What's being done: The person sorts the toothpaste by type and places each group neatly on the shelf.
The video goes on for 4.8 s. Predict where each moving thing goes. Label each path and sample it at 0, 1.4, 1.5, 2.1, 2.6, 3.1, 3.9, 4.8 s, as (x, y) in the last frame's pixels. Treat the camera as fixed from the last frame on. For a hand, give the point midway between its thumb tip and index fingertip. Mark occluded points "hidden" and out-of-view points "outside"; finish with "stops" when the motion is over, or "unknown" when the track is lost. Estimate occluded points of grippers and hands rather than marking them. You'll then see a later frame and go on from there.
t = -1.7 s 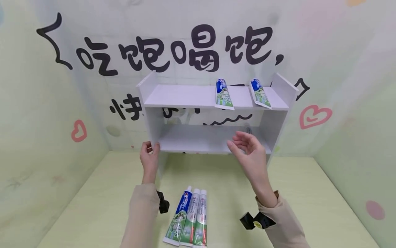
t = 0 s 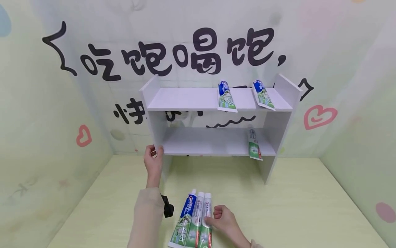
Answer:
white and green toothpaste tube: (207, 222) (206, 222) (206, 222) (206, 221) (210, 219) (213, 214) (215, 204) (217, 184)
right hand: (203, 213) (200, 216) (200, 217) (201, 215) (203, 214) (205, 209) (207, 197) (210, 177)

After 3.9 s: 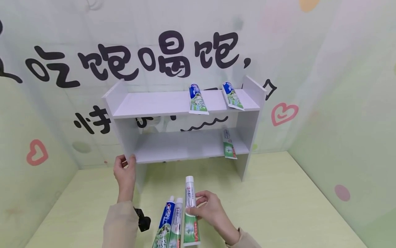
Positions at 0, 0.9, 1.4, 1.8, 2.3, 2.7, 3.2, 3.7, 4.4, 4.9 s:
white and green toothpaste tube: (191, 211) (192, 190) (194, 171) (194, 160) (195, 152) (195, 146) (196, 143) stops
right hand: (185, 203) (186, 182) (189, 165) (189, 155) (190, 148) (189, 143) (189, 139) (189, 139) (190, 139) (191, 143)

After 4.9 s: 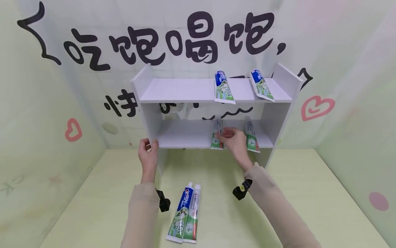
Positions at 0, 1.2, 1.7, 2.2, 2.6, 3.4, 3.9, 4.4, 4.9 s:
right hand: (213, 133) (205, 150) (198, 162) (195, 173) (193, 182) (190, 198) (189, 204) stops

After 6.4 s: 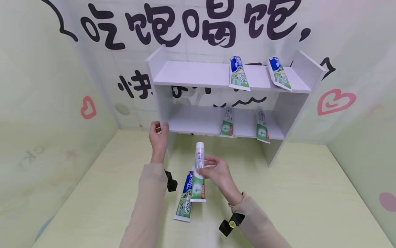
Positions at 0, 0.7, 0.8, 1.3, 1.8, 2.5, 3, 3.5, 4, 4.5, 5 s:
white and green toothpaste tube: (199, 173) (201, 159) (201, 156) (199, 141) (198, 133) (198, 129) (196, 122) stops
right hand: (194, 165) (197, 151) (197, 149) (195, 134) (194, 126) (194, 121) (192, 115) stops

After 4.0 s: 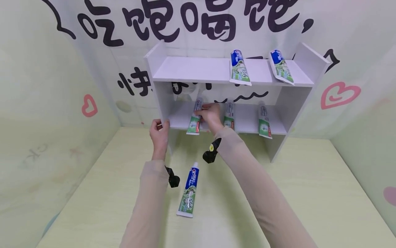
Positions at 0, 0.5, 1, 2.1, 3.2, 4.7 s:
right hand: (192, 110) (193, 111) (193, 110) (201, 131) (193, 171) (186, 184)

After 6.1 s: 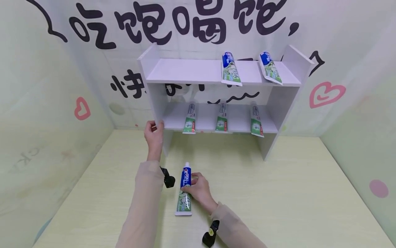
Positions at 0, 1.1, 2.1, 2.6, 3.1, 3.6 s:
blue and green Crest toothpaste tube: (185, 190) (191, 179) (202, 166) (204, 156) (205, 145) (206, 133)
right hand: (181, 182) (187, 170) (198, 158) (200, 149) (201, 141) (202, 130)

